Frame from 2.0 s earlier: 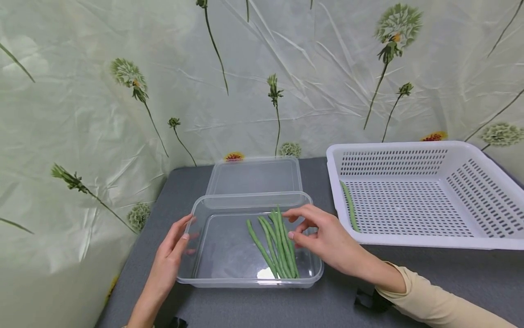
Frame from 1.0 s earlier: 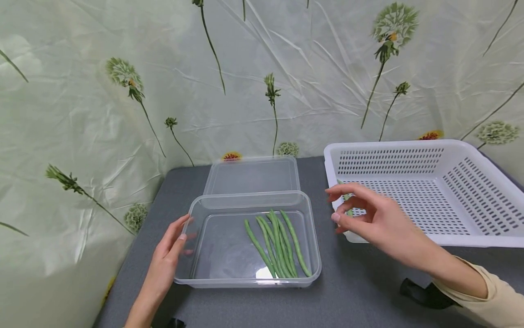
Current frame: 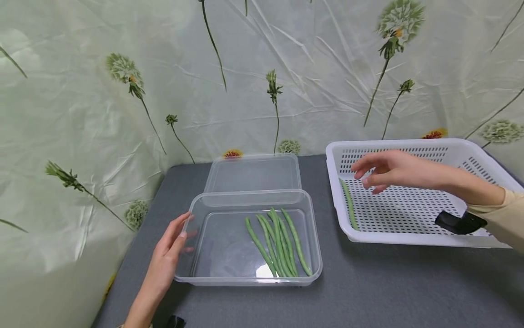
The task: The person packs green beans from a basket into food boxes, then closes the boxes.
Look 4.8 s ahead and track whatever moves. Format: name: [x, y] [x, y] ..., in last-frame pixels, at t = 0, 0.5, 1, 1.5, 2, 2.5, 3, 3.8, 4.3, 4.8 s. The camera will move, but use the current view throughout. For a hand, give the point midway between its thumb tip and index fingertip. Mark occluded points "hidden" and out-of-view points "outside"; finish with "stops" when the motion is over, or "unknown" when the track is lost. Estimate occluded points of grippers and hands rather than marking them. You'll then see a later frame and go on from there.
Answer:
green bean: [350, 203] [350, 203] [350, 203] [352, 205] [356, 206] [359, 206] [364, 202] [369, 194] [368, 180] [371, 174]
right hand: [357, 178] [352, 186] [348, 189] [348, 191] [350, 193] [352, 191] [347, 182] [353, 178] [359, 170] [364, 161]

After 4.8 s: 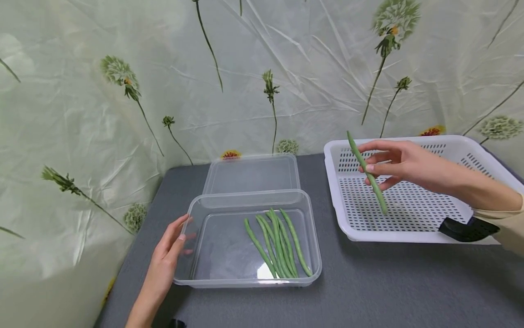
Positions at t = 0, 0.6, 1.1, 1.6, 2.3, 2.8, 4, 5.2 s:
green bean: [368, 173] [350, 176] [315, 206] [290, 230] [284, 240] stops
left hand: [183, 224] [183, 224] [182, 224] [183, 224] [183, 223] [183, 223] [182, 177] [193, 165]
right hand: [361, 160] [347, 168] [316, 194] [284, 225] [282, 232] [285, 226] [309, 169] [283, 147]

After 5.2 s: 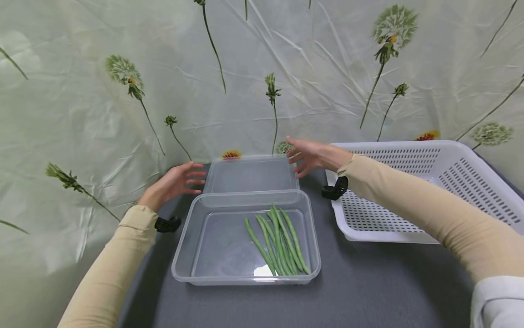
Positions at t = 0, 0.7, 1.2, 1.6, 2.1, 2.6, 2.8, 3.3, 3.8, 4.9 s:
clear plastic lid: [251, 178] [251, 178] [250, 175] [246, 167] [245, 153] [246, 151] [247, 149] [248, 145] [250, 147] [240, 166]
left hand: [194, 165] [191, 169] [194, 174] [190, 170] [185, 161] [189, 155] [189, 155] [183, 153] [179, 158] [171, 170]
right hand: [284, 148] [292, 150] [294, 149] [292, 140] [288, 134] [293, 129] [294, 129] [303, 126] [308, 135] [317, 166]

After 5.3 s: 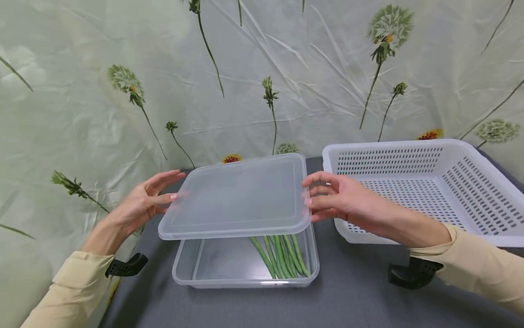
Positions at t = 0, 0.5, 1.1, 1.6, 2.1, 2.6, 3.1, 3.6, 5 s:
clear plastic lid: [239, 197] [238, 210] [241, 223] [242, 229] [244, 235] [243, 235] [243, 235] [243, 235] [249, 237]
left hand: [174, 185] [179, 201] [182, 212] [183, 215] [182, 220] [185, 221] [203, 207] [221, 210] [226, 234]
right hand: [302, 196] [298, 202] [300, 223] [305, 236] [300, 252] [279, 260] [269, 255] [262, 222] [259, 219]

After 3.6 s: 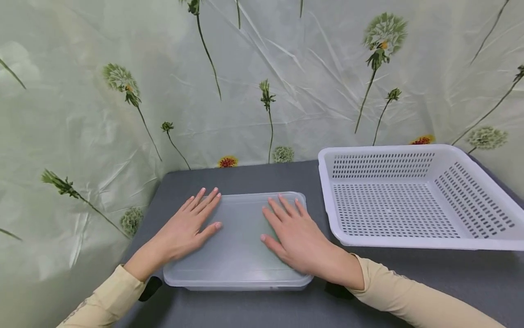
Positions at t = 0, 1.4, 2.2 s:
left hand: [217, 212] [222, 237] [224, 239]
right hand: [259, 224] [256, 222] [251, 237]

